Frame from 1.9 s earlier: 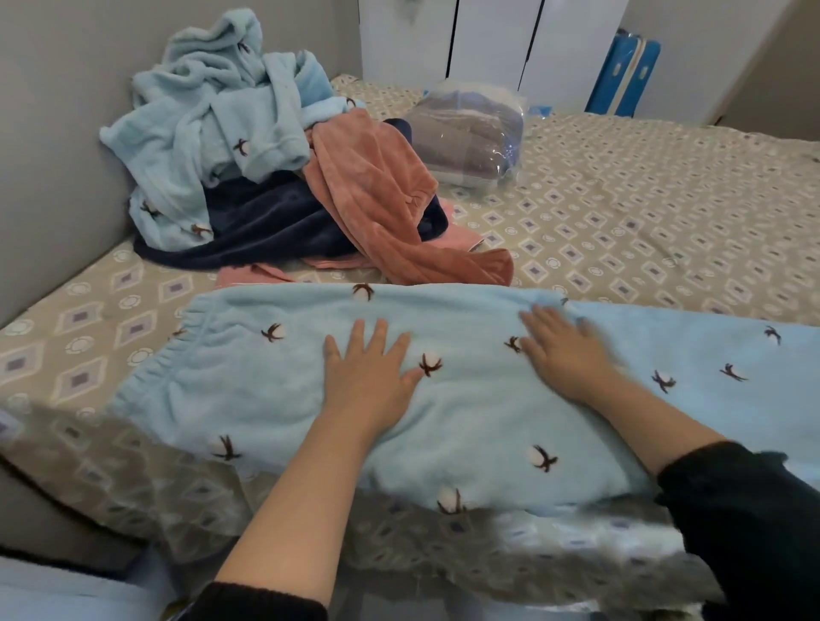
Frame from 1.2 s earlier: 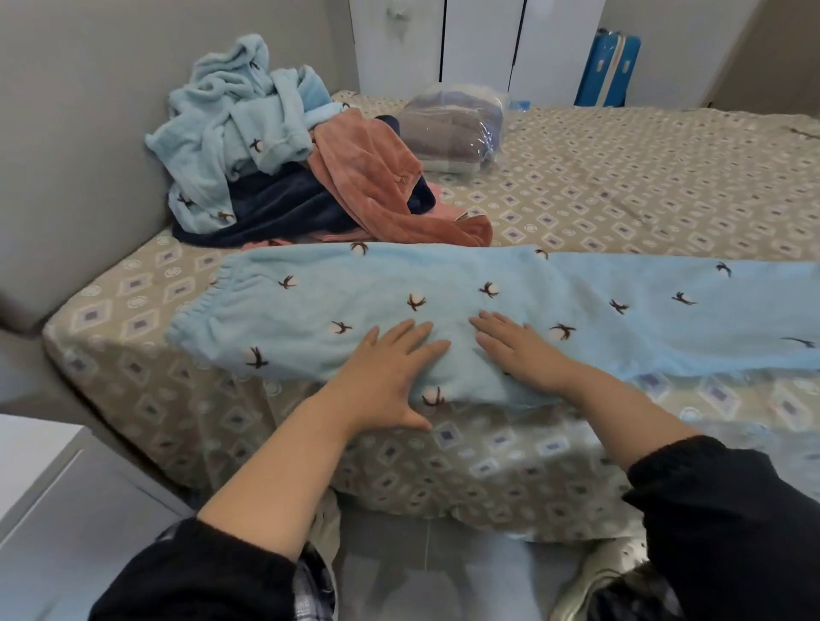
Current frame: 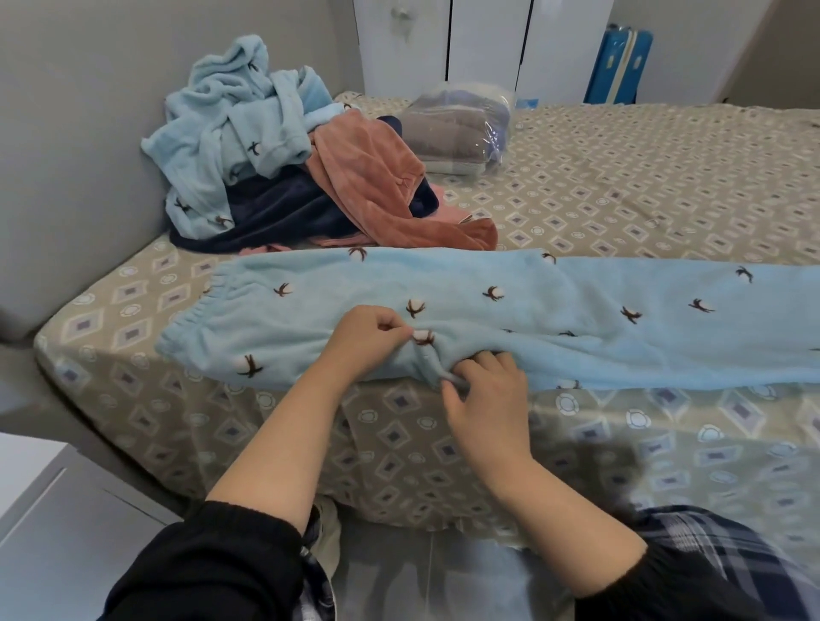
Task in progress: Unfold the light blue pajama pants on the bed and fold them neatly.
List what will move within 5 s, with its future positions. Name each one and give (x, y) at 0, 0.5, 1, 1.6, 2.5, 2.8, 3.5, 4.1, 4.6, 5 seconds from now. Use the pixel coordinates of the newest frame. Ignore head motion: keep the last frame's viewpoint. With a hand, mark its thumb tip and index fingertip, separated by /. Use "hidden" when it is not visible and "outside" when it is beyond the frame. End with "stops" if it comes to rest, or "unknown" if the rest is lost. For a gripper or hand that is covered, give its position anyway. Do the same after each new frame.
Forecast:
light blue pajama pants: (500, 318) (509, 321) (508, 326) (516, 326) (533, 334) stops
left hand: (409, 329)/(408, 343) (415, 361)/(415, 378) (390, 362)/(382, 331) (480, 383)/(479, 340) (553, 332)/(544, 301) (549, 333)/(534, 296) (551, 335)/(531, 295) (696, 336)/(661, 303) (697, 337)/(675, 297) (696, 337)/(672, 299)
right hand: (443, 383)/(448, 387) (450, 390)/(475, 390) (487, 383)/(490, 383) (586, 412)/(565, 397) (711, 370)/(710, 334) (656, 302)/(641, 275) (606, 285)/(602, 265) (775, 307)/(774, 289) (803, 297)/(796, 277) (750, 330)/(729, 305)

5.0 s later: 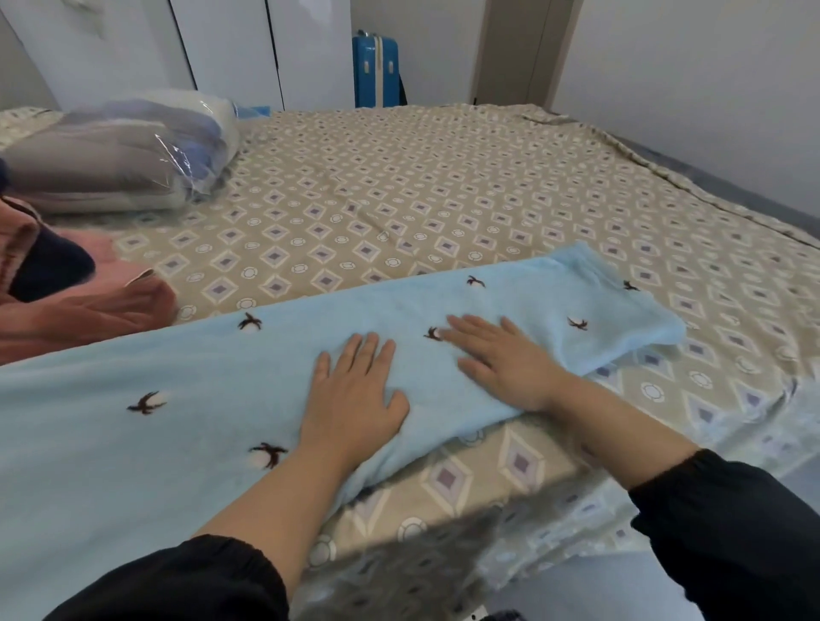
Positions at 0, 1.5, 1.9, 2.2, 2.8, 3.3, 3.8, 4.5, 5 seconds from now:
light blue pajama pants: (269, 416) (269, 416) (179, 433) (181, 434) (258, 421) (268, 413) (279, 423) (254, 430) (221, 456)
left hand: (398, 389)/(389, 333) outside outside outside outside outside outside outside outside/(7, 469)
right hand: (460, 354)/(445, 324) outside outside outside (225, 377)/(240, 384) (198, 417)/(241, 345) (174, 349)/(250, 368) (72, 307)/(107, 303) (42, 325)/(100, 345)

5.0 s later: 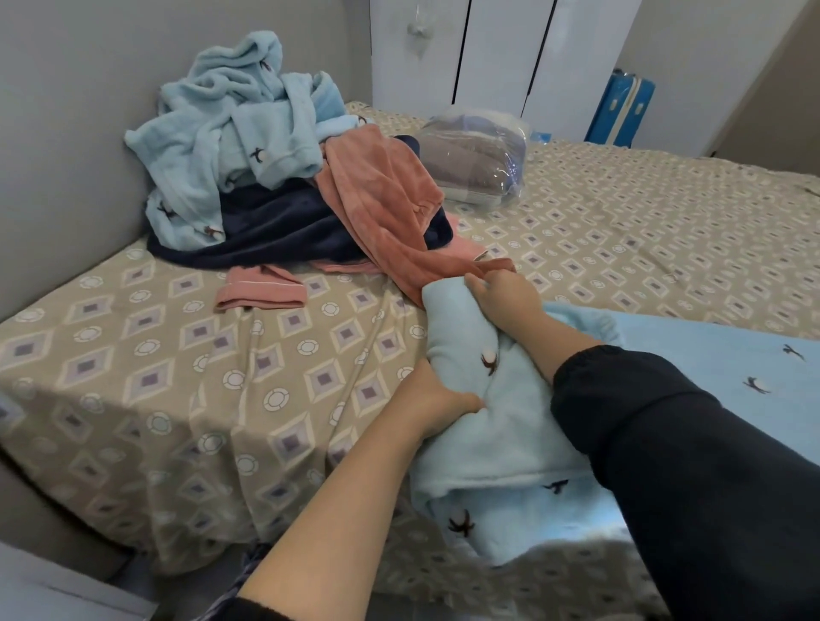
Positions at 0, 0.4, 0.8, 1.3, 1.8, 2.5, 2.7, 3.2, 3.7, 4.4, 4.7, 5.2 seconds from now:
light blue pajama pants: (525, 410) (569, 408) (575, 413) (590, 407) (598, 405) (590, 408) (572, 410) (562, 409) (501, 410) (456, 432) (605, 401) (613, 421)
left hand: (498, 399)/(453, 360) (461, 353)/(437, 346) (435, 357)/(435, 360) (493, 363)/(491, 302) (551, 424)/(540, 370) (525, 392)/(516, 351) (482, 370)/(439, 320) (476, 389)/(465, 380) (346, 374)/(334, 365) (381, 270)/(342, 264) (627, 270)/(605, 279) (526, 407)/(492, 410)
right hand: (468, 274)/(484, 298) (575, 299)/(596, 331) (588, 287)/(594, 296) (610, 362)/(623, 343) (631, 394)/(667, 379) (583, 356)/(593, 313) (572, 370)/(572, 335) (570, 381)/(578, 346) (487, 389)/(508, 345) (502, 360)/(492, 351) (685, 329)/(617, 347) (655, 432)/(638, 415)

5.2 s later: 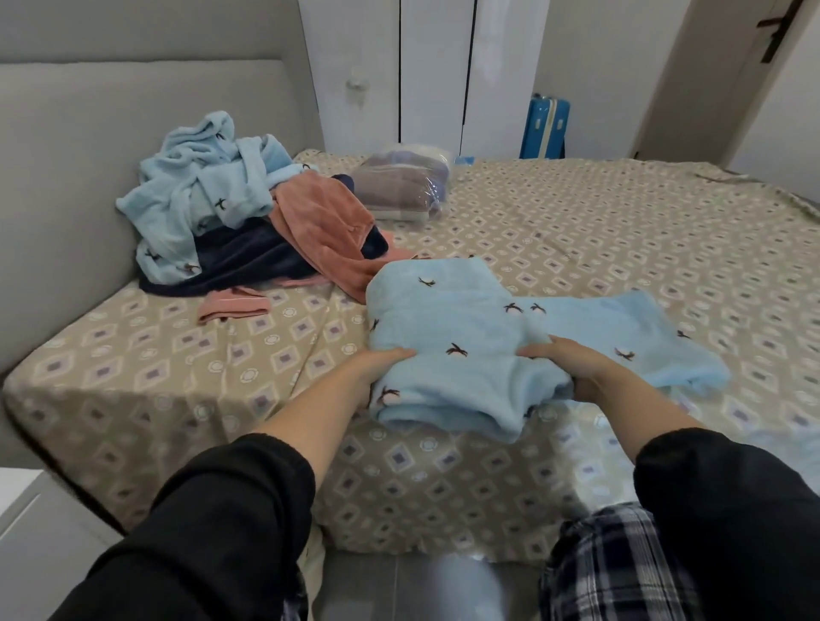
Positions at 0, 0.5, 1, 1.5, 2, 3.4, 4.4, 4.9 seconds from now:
light blue pajama pants: (480, 348) (439, 350) (444, 361) (449, 362) (449, 362) (449, 362) (449, 362) (442, 367)
left hand: (422, 349)/(408, 361) (355, 338)/(341, 316) (395, 337)/(379, 302) (404, 344)/(392, 310) (403, 346)/(393, 312) (425, 364)/(427, 330) (435, 357)/(431, 322) (369, 329)/(352, 331)
right hand: (513, 353)/(510, 348) (464, 340)/(464, 335) (449, 293)/(470, 310) (433, 265)/(436, 239) (451, 290)/(466, 273) (455, 348)/(460, 322) (453, 349)/(463, 322) (456, 348)/(468, 322)

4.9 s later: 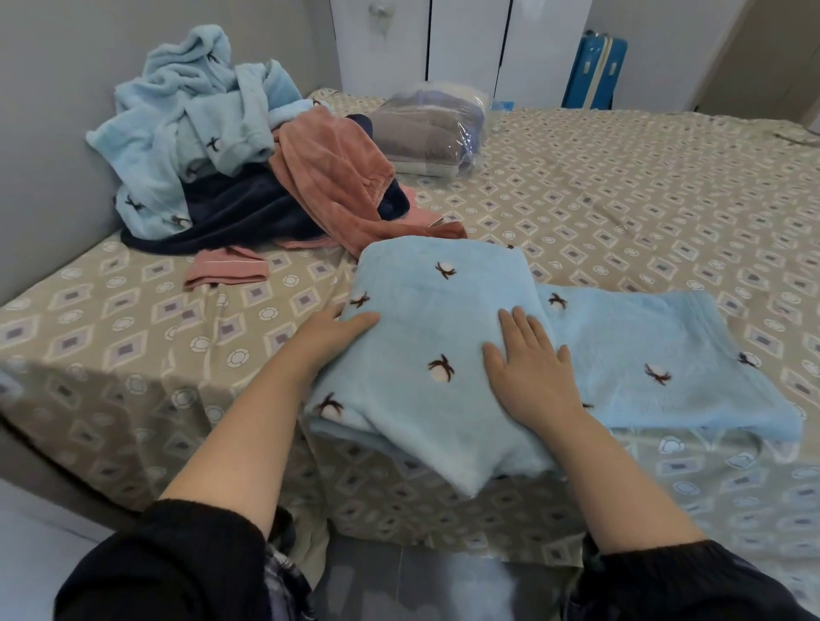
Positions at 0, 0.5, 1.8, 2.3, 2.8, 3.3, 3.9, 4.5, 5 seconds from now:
light blue pajama pants: (468, 359) (450, 349) (587, 349) (577, 355) (579, 352) stops
left hand: (382, 310)/(362, 309) (362, 331)/(353, 317) (531, 308)/(504, 332) (544, 343)/(515, 341) (520, 422)/(505, 404) (466, 417)/(482, 394) (499, 411)/(503, 370) (450, 403)/(465, 345) (524, 322)/(510, 358)
right hand: (489, 341)/(504, 307) (472, 339)/(491, 307) (727, 360)/(697, 374) (703, 407)/(694, 342) (655, 414)/(658, 354) (713, 419)/(686, 368) (607, 420)/(610, 355) (615, 445)/(593, 360) (602, 406)/(603, 346)

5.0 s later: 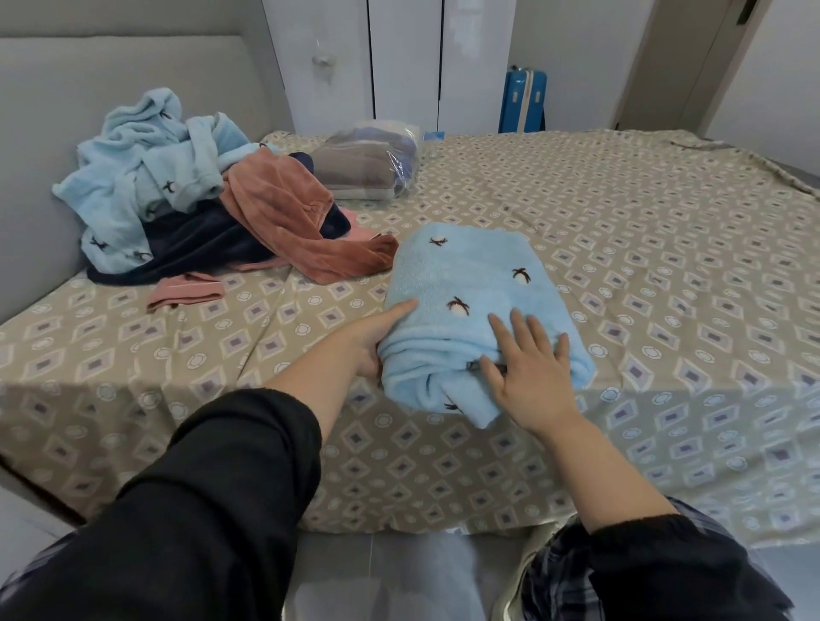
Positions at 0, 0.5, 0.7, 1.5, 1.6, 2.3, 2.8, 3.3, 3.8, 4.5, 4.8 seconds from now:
light blue pajama pants: (477, 318) (425, 285) (408, 201) (398, 324) (399, 320) (408, 318) (411, 317) (400, 327) stops
left hand: (426, 301)/(426, 334) (411, 250)/(391, 244) (399, 174)/(400, 138) (355, 310)/(319, 293) (357, 297)/(322, 285) (343, 269)/(330, 253) (366, 255)/(353, 219) (385, 292)/(376, 269) (384, 302)/(374, 272) (274, 318)/(283, 326) (301, 336)/(304, 339)
right hand: (485, 356)/(493, 314) (472, 298)/(494, 262) (467, 236)/(516, 165) (456, 316)/(493, 295) (455, 308)/(489, 284) (463, 269)/(468, 289) (474, 275)/(477, 270) (438, 289)/(446, 270) (417, 301)/(427, 272) (422, 303)/(431, 273) (423, 304)/(432, 273)

